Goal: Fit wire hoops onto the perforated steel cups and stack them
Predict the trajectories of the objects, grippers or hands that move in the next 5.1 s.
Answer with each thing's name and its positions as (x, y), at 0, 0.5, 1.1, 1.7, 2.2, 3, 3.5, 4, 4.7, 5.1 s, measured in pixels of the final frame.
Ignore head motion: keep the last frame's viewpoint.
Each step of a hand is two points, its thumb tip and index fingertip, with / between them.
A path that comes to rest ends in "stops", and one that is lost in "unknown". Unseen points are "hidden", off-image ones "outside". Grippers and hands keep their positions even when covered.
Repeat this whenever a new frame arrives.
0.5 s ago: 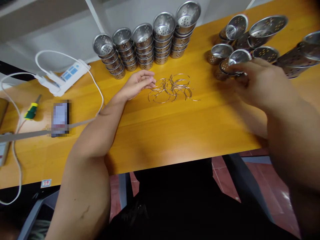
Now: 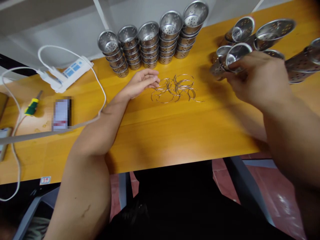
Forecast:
perforated steel cup: (237, 57) (145, 61) (148, 69) (149, 67) (146, 66) (163, 63) (159, 70) stops
perforated steel cup: (221, 68) (138, 69) (141, 74) (140, 71) (139, 73) (141, 71) (141, 72) (143, 74) stops
left hand: (158, 76)/(156, 74) (145, 61)/(148, 68) (146, 68)/(147, 72) (142, 60)/(147, 69) (139, 60)/(143, 71) (137, 54)/(146, 68) (131, 49)/(143, 68) (140, 50)/(147, 71) (140, 52)/(147, 73) (141, 51)/(147, 76)
right hand: (224, 76)/(219, 71) (138, 74)/(143, 75) (148, 84)/(155, 82) (148, 80)/(156, 79) (161, 91)/(169, 88) (155, 73)/(160, 49) (152, 79)/(155, 67) (143, 90)/(136, 83) (145, 91)/(138, 83) (142, 83)/(145, 87)

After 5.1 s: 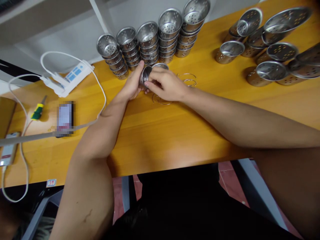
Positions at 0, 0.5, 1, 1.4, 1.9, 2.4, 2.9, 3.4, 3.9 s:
perforated steel cup: (146, 76) (146, 75) (142, 73) (144, 73) (151, 76) (160, 64) (164, 63) (163, 68) (164, 68)
left hand: (140, 52)/(147, 78) (144, 51)/(153, 74) (132, 49)/(147, 72) (135, 52)/(152, 72) (149, 67)/(149, 73) (154, 70)/(152, 68) (157, 75)/(156, 70) stops
right hand: (142, 85)/(146, 89) (139, 84)/(156, 86) (148, 70)/(162, 80) (151, 89)/(160, 87) (143, 92)/(140, 66) (146, 78)/(145, 59) (155, 75)/(160, 53) (152, 76)/(154, 61) (153, 73)/(151, 62)

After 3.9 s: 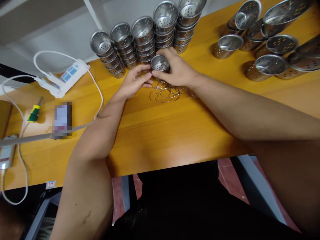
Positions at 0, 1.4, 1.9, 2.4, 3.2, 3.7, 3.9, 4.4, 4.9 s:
perforated steel cup: (228, 46) hidden hidden (214, 33) (145, 70) (146, 66) (140, 64) (140, 60) (153, 57)
left hand: (154, 73)/(152, 69) (154, 76)/(153, 71) (153, 76)/(153, 71) (152, 72)/(150, 69) (149, 67)/(149, 66) (144, 58)/(148, 66) (131, 52)/(148, 65) (137, 57)/(138, 59) (148, 68)/(147, 53)
right hand: (149, 70)/(147, 59) (200, 64)/(200, 49) unknown

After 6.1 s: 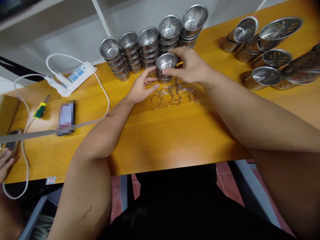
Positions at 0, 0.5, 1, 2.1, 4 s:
perforated steel cup: (262, 78) (262, 78) (258, 77) (163, 79) (181, 48)
left hand: (157, 87)/(156, 68) (159, 89)/(157, 67) (158, 89)/(156, 67) (166, 86)/(167, 73) (155, 75)/(153, 69)
right hand: (158, 76)/(162, 58) (203, 58)/(206, 43) (238, 91)/(245, 80) (165, 98)/(167, 96) (172, 64)/(181, 35)

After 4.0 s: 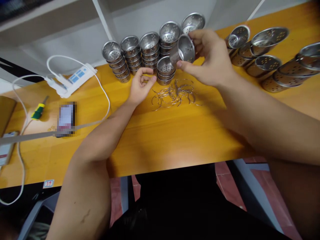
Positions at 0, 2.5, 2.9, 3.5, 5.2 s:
perforated steel cup: (182, 52) (169, 62) stops
perforated steel cup: (310, 57) hidden (226, 49) (170, 83) (184, 45)
perforated steel cup: (295, 67) hidden (207, 64) (159, 89) (157, 84)
left hand: (155, 77)/(153, 72) (155, 89)/(156, 71) (162, 95)/(164, 68) (168, 104)/(167, 75) (166, 97)/(158, 64)

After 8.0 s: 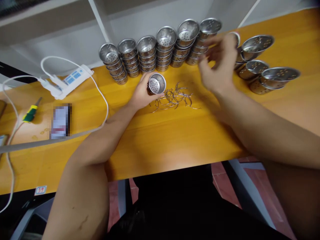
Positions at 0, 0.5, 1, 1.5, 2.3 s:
perforated steel cup: (157, 84) (158, 91) (158, 90) (160, 88) (142, 80)
left hand: (164, 96)/(157, 75) (163, 101)/(162, 82) (163, 98)/(161, 82) (168, 98)/(164, 81) (149, 86)/(138, 71)

